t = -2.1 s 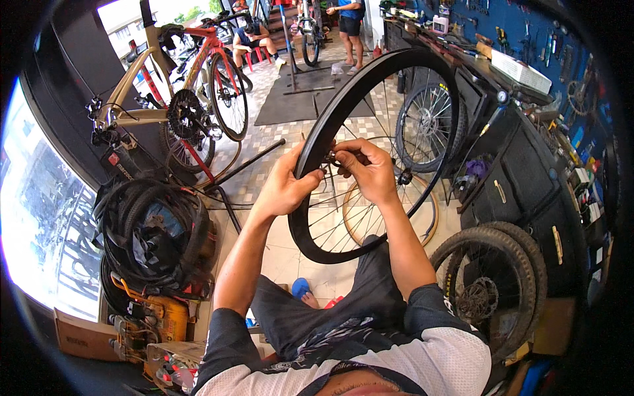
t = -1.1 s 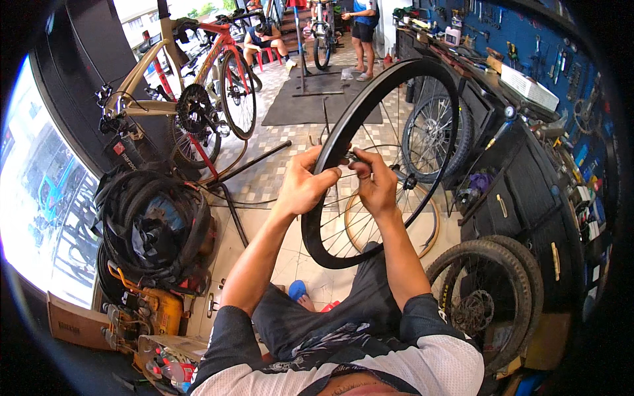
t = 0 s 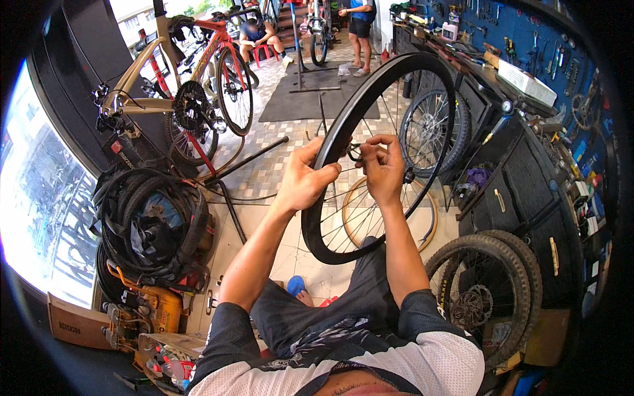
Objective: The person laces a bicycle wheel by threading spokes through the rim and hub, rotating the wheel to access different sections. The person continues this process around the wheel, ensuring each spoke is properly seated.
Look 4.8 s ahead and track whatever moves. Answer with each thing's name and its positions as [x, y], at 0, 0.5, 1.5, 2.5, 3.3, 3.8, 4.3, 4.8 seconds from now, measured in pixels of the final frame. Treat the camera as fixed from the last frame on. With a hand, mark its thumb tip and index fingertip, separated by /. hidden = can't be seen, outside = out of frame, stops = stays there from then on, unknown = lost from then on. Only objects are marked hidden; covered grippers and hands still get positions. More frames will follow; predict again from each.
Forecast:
black deep-rim bicycle wheel: [378, 158] [379, 158] [376, 158] [376, 160] [370, 159] [370, 159] [354, 166] [352, 169]
small green-black spoke wrench: [356, 151] [355, 151] [349, 149] [364, 117] [355, 119] [350, 120] [316, 143] [342, 116]
left hand: [335, 164]/[345, 141] [334, 165]/[343, 141] [329, 170]/[336, 154] [309, 187]/[325, 159] [304, 191]/[315, 164] [299, 195]/[311, 169] [313, 127]/[325, 107] [295, 145]/[312, 118]
right hand: [359, 147]/[365, 137] [359, 144]/[363, 142] [351, 149]/[361, 158] [363, 105]/[360, 108] [339, 128]/[356, 106] [350, 123]/[349, 119] [328, 154]/[330, 142] [343, 124]/[346, 123]

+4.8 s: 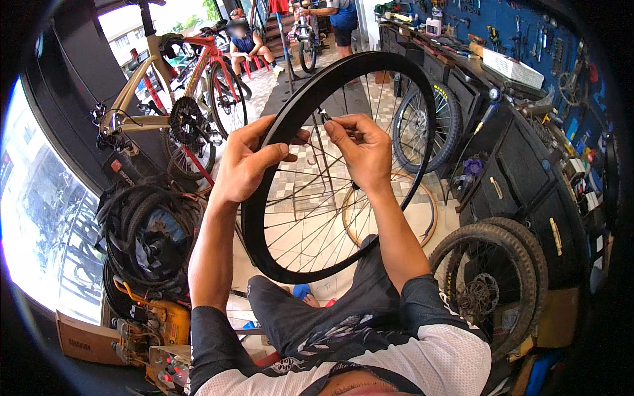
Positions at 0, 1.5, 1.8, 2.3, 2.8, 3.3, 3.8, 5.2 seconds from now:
black deep-rim bicycle wheel: [339, 166] [359, 157] [357, 157] [356, 156] [356, 156] [360, 157] [356, 159] [349, 171]
small green-black spoke wrench: [326, 118] [321, 159] [320, 159] [319, 159] [320, 160] [318, 161] [334, 150] [362, 167]
left hand: [283, 148]/[297, 122] [300, 181]/[310, 152] [300, 179]/[308, 152] [299, 182]/[306, 153] [298, 181]/[306, 153] [300, 185]/[305, 157] [302, 189]/[309, 156] [326, 130]/[326, 112]
right hand: [328, 126]/[331, 125] [323, 154]/[329, 147] [318, 170]/[329, 153] [314, 167]/[326, 146] [314, 174]/[327, 142] [317, 167]/[322, 158] [348, 154]/[338, 142] [360, 160]/[362, 158]

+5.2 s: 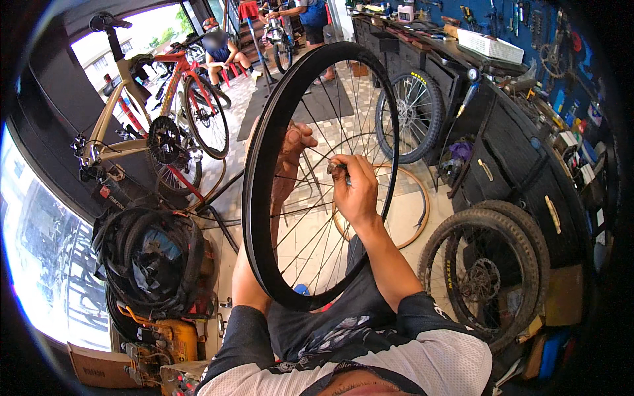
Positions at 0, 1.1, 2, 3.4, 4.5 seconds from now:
black deep-rim bicycle wheel: [322, 176] [319, 182] [303, 189] [309, 186] [311, 184]
small green-black spoke wrench: [337, 170] [330, 191] [312, 209] [365, 174] [376, 142]
left hand: [292, 139]/[291, 119] [306, 103]/[317, 98] [305, 79]/[319, 74] [279, 120]/[297, 108] [240, 92]/[295, 102]
right hand: [334, 163]/[336, 161] [328, 185]/[330, 183] [310, 203]/[313, 199] [361, 164]/[359, 159] [379, 145]/[384, 135]

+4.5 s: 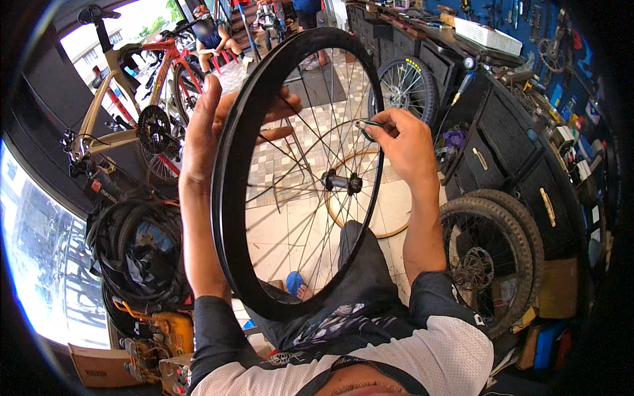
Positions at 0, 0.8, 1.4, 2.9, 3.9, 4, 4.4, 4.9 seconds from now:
black deep-rim bicycle wheel: [299, 173] [301, 166] [300, 168] [298, 170] [297, 172] [294, 174] [295, 173] [326, 155]
small green-black spoke wrench: [367, 128] [280, 105] [278, 111] [284, 106] [331, 77] [334, 73] [299, 84] [314, 107]
left hand: [221, 79]/[281, 87] [238, 124]/[255, 112] [238, 122]/[258, 108] [242, 120]/[260, 103] [237, 131]/[263, 99] [234, 138]/[263, 98] [219, 173]/[238, 113] [272, 206]/[270, 154]
right hand: [370, 130]/[375, 121] [280, 114]/[291, 107] [283, 111]/[283, 108] [272, 123]/[285, 106] [333, 81]/[335, 79] [336, 73]/[338, 72] [302, 77]/[301, 84] [317, 96]/[314, 105]

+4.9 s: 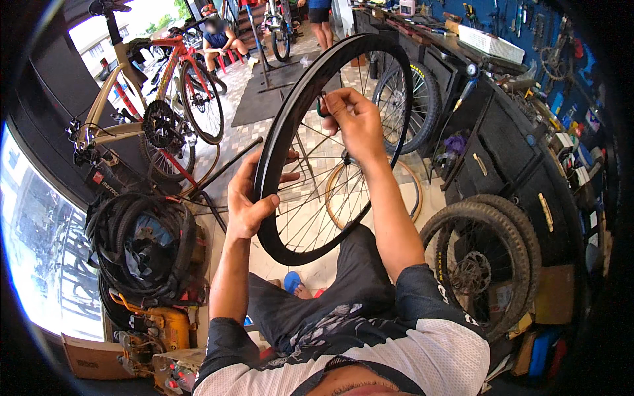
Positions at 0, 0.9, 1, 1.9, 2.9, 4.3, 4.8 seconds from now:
black deep-rim bicycle wheel: [333, 150] [301, 165] [298, 165] [303, 163] [306, 163] [297, 163] [295, 160]
small green-black spoke wrench: [323, 105] [376, 109] [377, 122] hidden hidden hidden hidden
left hand: [278, 197]/[278, 148] [241, 164]/[253, 112] [240, 160]/[254, 106] [260, 118]/[275, 105] [269, 111]/[288, 94] [252, 91]/[280, 87] [237, 119]/[260, 95]
right hand: [326, 94]/[323, 103] [387, 86]/[377, 89] [384, 92]/[374, 101] [321, 151]/[337, 151] [324, 155]/[339, 155] [333, 157]/[337, 144] [322, 95]/[320, 108]

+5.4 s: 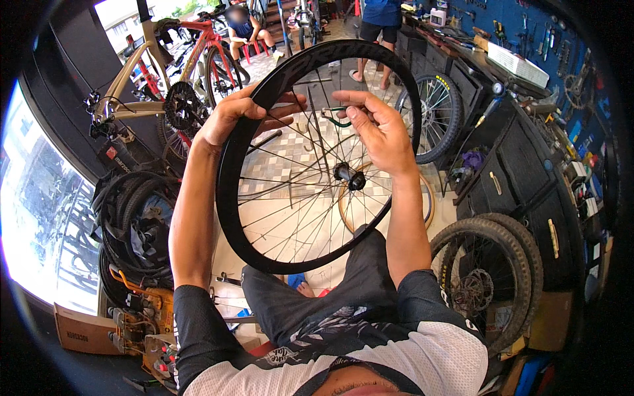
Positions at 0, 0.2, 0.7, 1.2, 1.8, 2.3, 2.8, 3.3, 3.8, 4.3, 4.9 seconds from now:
small green-black spoke wrench: [337, 116] [329, 97] [313, 96] [310, 93] [303, 97] [303, 97] [303, 93] [316, 94] [341, 113] [344, 117] [345, 118]
left hand: [259, 114]/[292, 84] [264, 112]/[297, 83] [271, 107]/[289, 83] [274, 108]/[290, 85] [269, 110]/[286, 91] [272, 108]/[287, 96] [271, 108]/[288, 88] [271, 109]/[287, 93] [276, 99]/[311, 91] [306, 101]/[313, 93] [307, 103]/[316, 93]
right hand: [350, 109]/[336, 97] [339, 103]/[331, 90] [315, 104]/[321, 97] [312, 105]/[316, 98] [309, 103]/[309, 97] [297, 105]/[311, 93] [305, 95]/[305, 102] [319, 96]/[325, 91] [341, 116]/[340, 119] [346, 116]/[347, 124] [347, 118]/[348, 124]

